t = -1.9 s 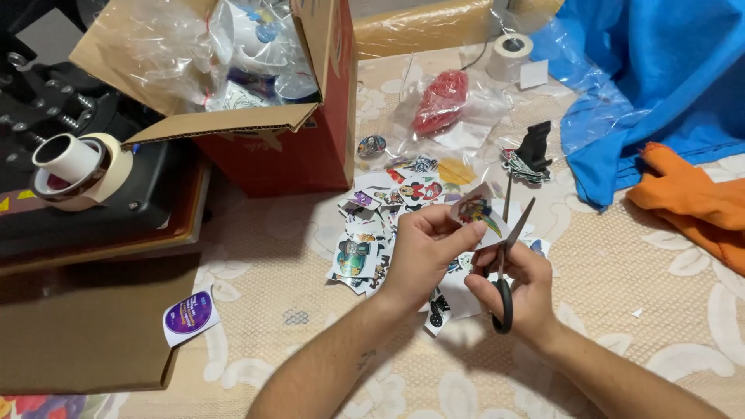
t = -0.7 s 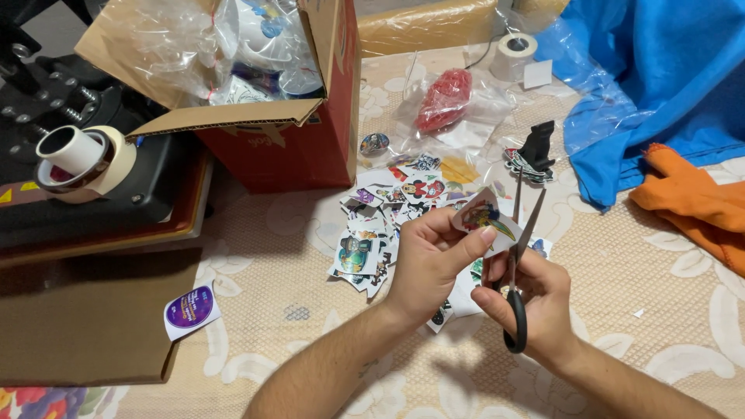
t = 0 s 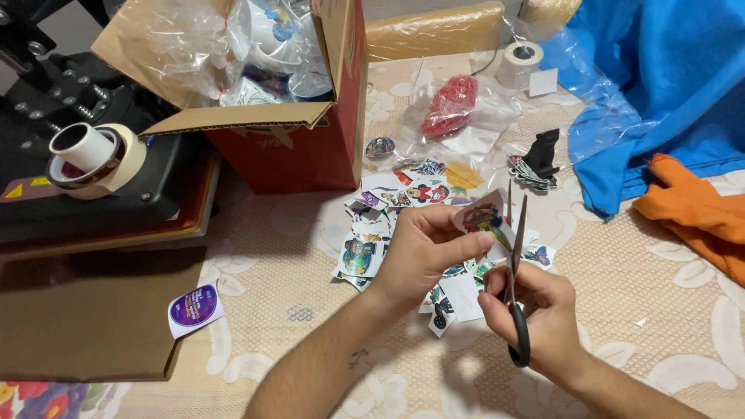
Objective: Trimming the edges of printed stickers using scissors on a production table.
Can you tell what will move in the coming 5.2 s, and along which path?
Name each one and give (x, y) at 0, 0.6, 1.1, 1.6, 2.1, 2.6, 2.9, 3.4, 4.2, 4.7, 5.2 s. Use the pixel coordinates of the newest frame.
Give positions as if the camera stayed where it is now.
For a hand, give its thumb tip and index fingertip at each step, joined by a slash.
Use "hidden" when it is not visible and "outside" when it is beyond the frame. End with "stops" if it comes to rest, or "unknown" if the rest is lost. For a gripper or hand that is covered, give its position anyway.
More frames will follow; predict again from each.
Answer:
colorful long-eared cartoon sticker: (485, 222) (483, 223) (484, 227) (482, 229) (478, 233) (479, 237) (478, 239) (482, 239) (494, 246) stops
left hand: (492, 240)/(483, 244) (484, 242)/(477, 244) (485, 235)/(477, 247) (484, 236)/(469, 254) (481, 238)/(461, 258) (481, 242)/(462, 260) (481, 243)/(463, 258) (486, 242)/(460, 263) (500, 253)/(467, 275) (499, 254)/(489, 265) (499, 249)/(475, 264)

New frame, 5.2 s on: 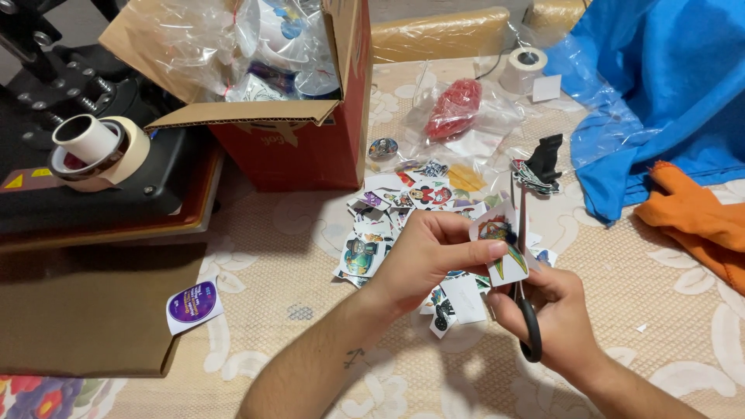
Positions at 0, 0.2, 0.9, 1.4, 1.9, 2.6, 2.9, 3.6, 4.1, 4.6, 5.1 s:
black-handled scissors: (521, 271) (522, 270) (520, 272) (520, 270) (522, 273) (517, 270) (530, 258) (533, 259) (533, 258) (530, 256) (527, 256)
colorful long-eared cartoon sticker: (501, 242) (502, 241) (498, 248) (500, 249) (499, 256) (488, 245) (504, 232) (509, 243) (508, 241) (500, 227) (492, 223)
left hand: (504, 250)/(479, 265) (499, 236)/(500, 244) (501, 242)/(484, 260) (502, 245)/(489, 260) (503, 254)/(500, 256) (491, 235)/(491, 235) (512, 251)/(474, 264) (509, 256)/(504, 262) (507, 253)/(501, 261) (496, 235)/(489, 245) (488, 227)/(486, 229)
right hand: (490, 296)/(499, 300) (490, 293)/(497, 294) (488, 295)/(489, 291) (487, 292)/(486, 285) (489, 294)/(484, 276) (488, 292)/(504, 308) (498, 282)/(511, 300) (498, 280)/(513, 291) stops

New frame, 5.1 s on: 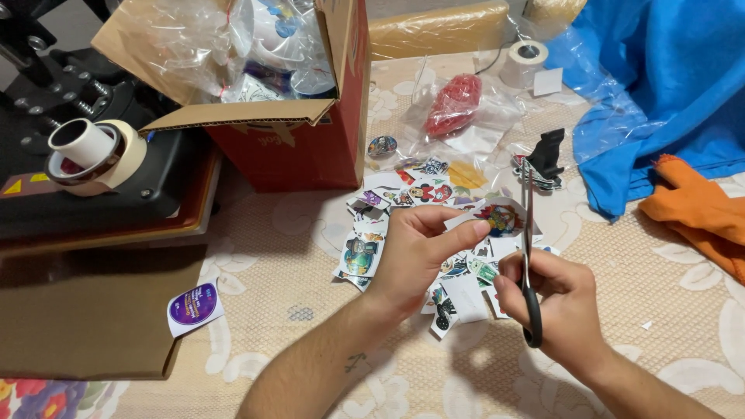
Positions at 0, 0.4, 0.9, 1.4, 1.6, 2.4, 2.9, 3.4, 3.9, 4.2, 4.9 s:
black-handled scissors: (527, 254) (519, 256) (516, 263) (517, 270) (520, 270) (514, 267) stops
colorful long-eared cartoon sticker: (491, 221) (480, 217) (480, 218) (483, 235) (488, 237) (480, 226) (473, 219) (473, 217) (479, 213) (490, 222) (488, 216)
left hand: (487, 226)/(485, 227) (477, 218)/(475, 220) (492, 231)/(485, 231) (495, 240)/(496, 236) (501, 243)/(499, 239) (491, 233)/(493, 227) (482, 223)/(485, 221) (479, 221)/(482, 218) (487, 227)/(494, 220) (497, 238)/(498, 245) (490, 230)/(487, 237)
right hand: (496, 280)/(513, 293) (491, 284)/(505, 295) (484, 289)/(502, 302) (487, 291)/(502, 298) (486, 288)/(507, 301) (486, 291)/(505, 303) (481, 293)/(503, 307) (479, 293)/(502, 309) (480, 293)/(500, 307) (487, 288)/(502, 299) (485, 291)/(502, 304)

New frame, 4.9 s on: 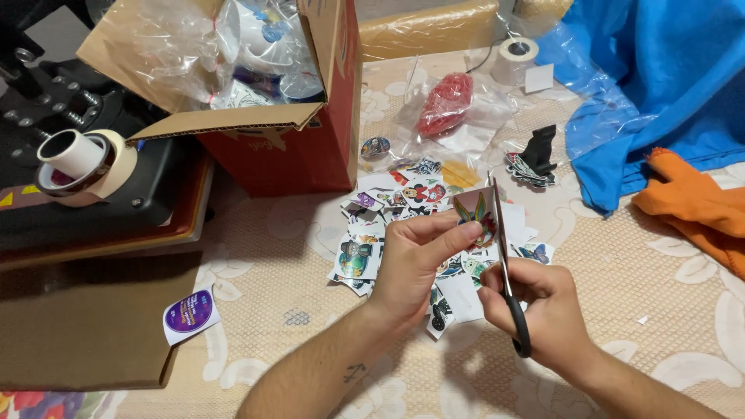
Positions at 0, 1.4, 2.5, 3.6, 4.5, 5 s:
colorful long-eared cartoon sticker: (477, 216) (484, 233) (484, 244) (479, 257) (490, 258) (488, 256)
left hand: (480, 230)/(477, 238) (486, 246)/(482, 245) (484, 257)/(476, 260) (482, 242)/(481, 236) (489, 244)/(491, 239) (487, 242)/(486, 240)
right hand: (479, 291)/(495, 303) (481, 293)/(497, 304) (485, 301)/(503, 310) (481, 301)/(498, 309) (483, 292)/(478, 284) (485, 289)/(489, 296)

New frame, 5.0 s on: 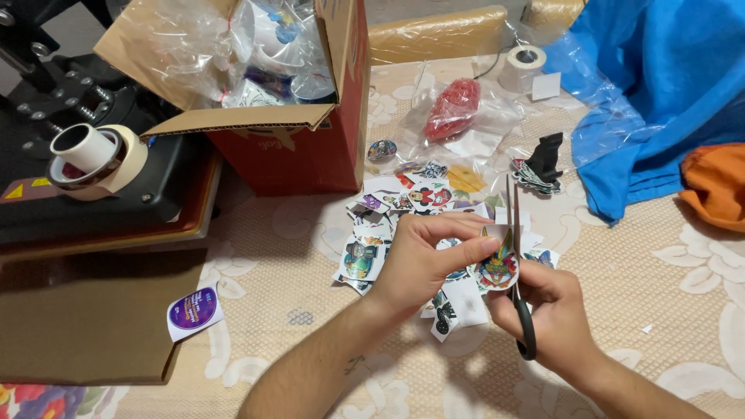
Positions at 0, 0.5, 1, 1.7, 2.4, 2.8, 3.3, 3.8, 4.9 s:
black-handled scissors: (516, 270) (520, 262) (528, 258) (529, 257) (522, 260) (505, 278) (495, 288) (499, 287) (503, 285)
colorful long-eared cartoon sticker: (497, 258) (502, 253) (509, 256) (510, 255) (485, 229) (474, 222) (474, 223) (483, 219) (490, 227)
left hand: (496, 244)/(495, 242) (503, 251)/(502, 238) (516, 270)/(514, 264) (515, 267)/(512, 266) (485, 234)/(485, 237) (473, 218)/(471, 219) (472, 218)/(464, 220) (473, 226)/(471, 226) (481, 238)/(476, 238)
right hand: (491, 292)/(495, 299) (499, 294)/(500, 296) (505, 292)/(496, 275) (505, 288)/(503, 282) (494, 287)/(510, 299) (486, 303)/(497, 312) (478, 318)/(495, 325) (478, 315)/(498, 322) (476, 311)/(499, 318)

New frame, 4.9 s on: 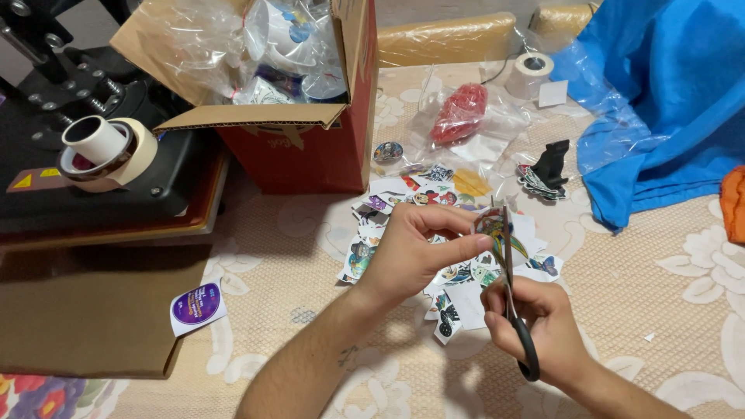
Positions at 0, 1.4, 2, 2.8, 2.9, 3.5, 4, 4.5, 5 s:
black-handled scissors: (509, 290) (512, 287) (510, 287) (521, 281) (521, 282) (514, 287) (514, 290) (516, 287) (519, 285)
colorful long-eared cartoon sticker: (499, 232) (505, 244) (503, 249) (508, 250) (509, 250) (499, 256) (502, 267) (507, 267) (509, 270)
left hand: (490, 242)/(485, 242) (495, 257)/(489, 244) (495, 243)/(497, 244) (499, 250)/(493, 252) (499, 251)/(491, 254) (506, 274)/(498, 246) (499, 251)/(496, 255) (502, 252)/(499, 256) (507, 255)/(503, 260)

